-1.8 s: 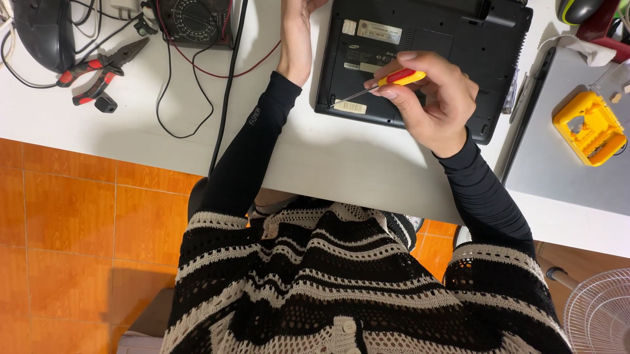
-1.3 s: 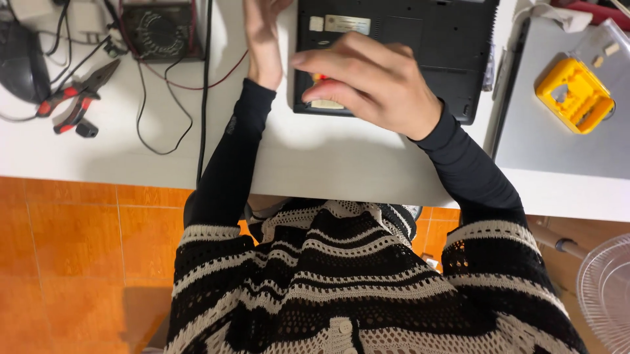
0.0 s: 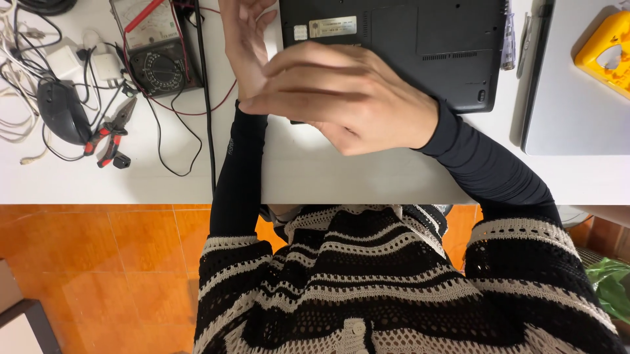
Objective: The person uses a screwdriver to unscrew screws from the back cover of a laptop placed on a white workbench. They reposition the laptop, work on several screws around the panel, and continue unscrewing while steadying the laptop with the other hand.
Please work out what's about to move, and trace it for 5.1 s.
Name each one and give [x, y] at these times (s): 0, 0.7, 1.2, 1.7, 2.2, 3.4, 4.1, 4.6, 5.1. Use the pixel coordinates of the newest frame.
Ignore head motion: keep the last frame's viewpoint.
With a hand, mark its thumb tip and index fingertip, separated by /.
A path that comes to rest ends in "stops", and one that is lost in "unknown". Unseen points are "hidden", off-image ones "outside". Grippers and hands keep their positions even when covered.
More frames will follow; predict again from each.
left hand: [236, 13]/outside [277, 17]/outside [291, 31]/outside [293, 22]/outside [296, 26]/outside [304, 8]/[297, 15] [304, 6]/outside [305, 20]/outside [304, 16]/outside
right hand: [300, 105]/[262, 106] [284, 127]/[250, 133] [287, 145]/[256, 129] [281, 145]/[258, 130] [281, 143]/[248, 131] [281, 132]/[264, 114] [284, 123]/[266, 105] [287, 136]/[264, 121] [288, 149]/[268, 130]

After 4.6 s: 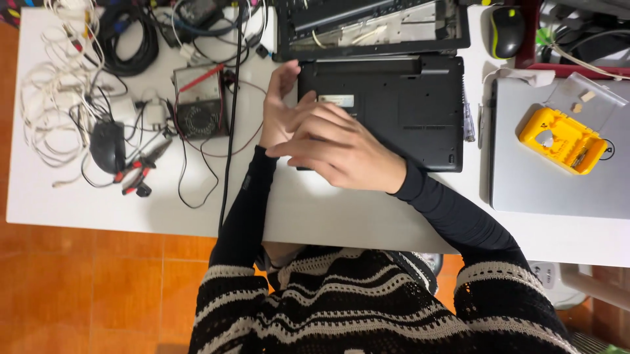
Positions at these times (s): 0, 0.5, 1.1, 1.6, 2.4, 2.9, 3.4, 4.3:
right hand: [294, 170]/[278, 154] [294, 179]/[281, 160] [299, 183]/[279, 173] [299, 179]/[276, 172] [299, 179]/[281, 165] [303, 179]/[286, 168] [298, 188]/[284, 169] [298, 194]/[281, 178]

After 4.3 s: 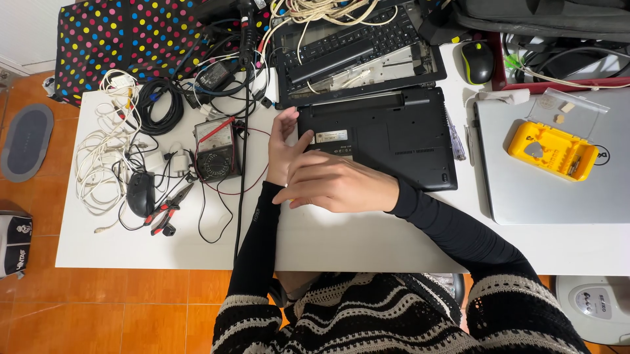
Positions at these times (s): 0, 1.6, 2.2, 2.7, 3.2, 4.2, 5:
red and yellow screwdriver: hidden [305, 180] [469, 136] [526, 121] [523, 120] [524, 119] [615, 86]
left hand: [311, 133]/[295, 110] [311, 135]/[295, 112] [306, 132]/[292, 109] [303, 126]/[288, 106] [305, 123]/[292, 106] [304, 124]/[293, 108] [317, 131]/[311, 118]
right hand: [294, 212]/[277, 199] [306, 192]/[301, 177] outside [627, 146]/[613, 147] [599, 141]/[587, 143] [601, 141]/[586, 141] outside

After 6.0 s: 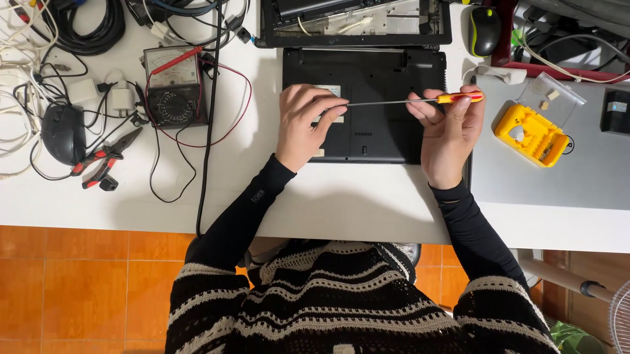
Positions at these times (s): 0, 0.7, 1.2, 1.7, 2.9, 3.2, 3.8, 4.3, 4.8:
red and yellow screwdriver: [428, 100] [428, 112] [405, 104] [395, 86] [372, 123] [381, 125] [429, 127] [413, 139] [400, 148]
left hand: [344, 110]/[342, 103] [343, 113]/[342, 108] [344, 116]/[343, 110] [347, 116]/[343, 111] [328, 104]/[322, 70] [328, 106]/[323, 71] [332, 105]/[327, 72] stops
right hand: [468, 100]/[458, 90] [465, 114]/[462, 108] [421, 110]/[435, 83] [394, 87]/[413, 53] [368, 128]/[366, 98] [378, 130]/[378, 99] [442, 126]/[467, 104] [424, 143]/[442, 118] [407, 153]/[419, 133]

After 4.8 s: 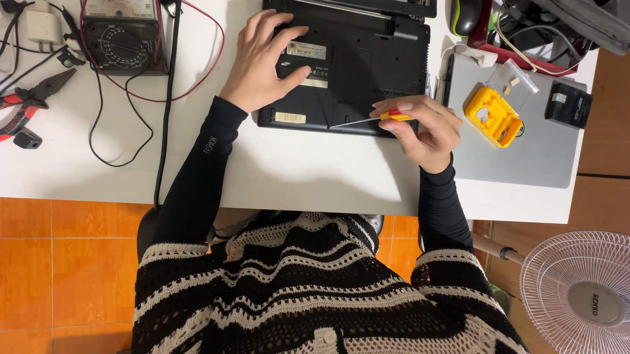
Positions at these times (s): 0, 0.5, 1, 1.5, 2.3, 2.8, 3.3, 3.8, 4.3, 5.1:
red and yellow screwdriver: [377, 118] [365, 117] [359, 106] [364, 115] [370, 126] [371, 120] [370, 122] [362, 133] [363, 123] [358, 122]
left hand: [305, 72]/[303, 32] [306, 67]/[303, 27] [306, 65]/[303, 21] [303, 64]/[301, 21] [303, 63]/[299, 18] [302, 60]/[299, 14] [303, 62]/[300, 17] [299, 68]/[296, 26] [295, 68]/[292, 28] [295, 69]/[292, 30]
right hand: [383, 124]/[398, 103] [365, 125]/[376, 101] [350, 124]/[355, 106] [362, 122]/[362, 103] [367, 137]/[362, 120] [363, 135]/[361, 107] [365, 135]/[362, 112] [363, 138]/[361, 118] [367, 129]/[365, 114] [357, 132]/[361, 112]

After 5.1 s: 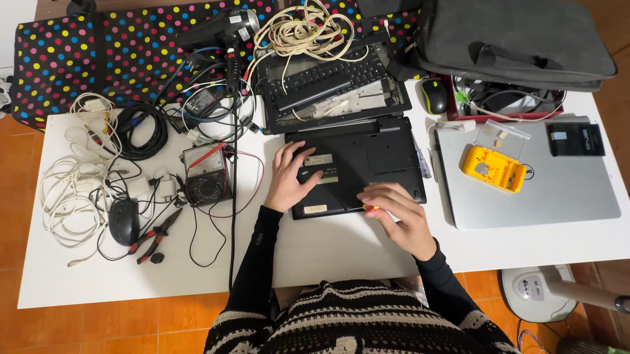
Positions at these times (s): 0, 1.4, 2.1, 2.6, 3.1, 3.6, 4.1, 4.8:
red and yellow screwdriver: [364, 207] [360, 214] [361, 200] [402, 183] [559, 197] [551, 183] [541, 174] [467, 145]
left hand: [320, 176]/[313, 152] [318, 177]/[311, 153] [317, 173]/[311, 149] [315, 168]/[309, 144] [315, 175]/[306, 146] [316, 181]/[308, 153] [316, 180]/[309, 152] [330, 151]/[329, 135]
right hand: [365, 215]/[365, 200] [359, 221]/[361, 207] [361, 207]/[362, 190] [420, 187]/[428, 168] [601, 216]/outside [581, 195]/[601, 191] [562, 184]/[578, 179] [510, 159]/[537, 151]

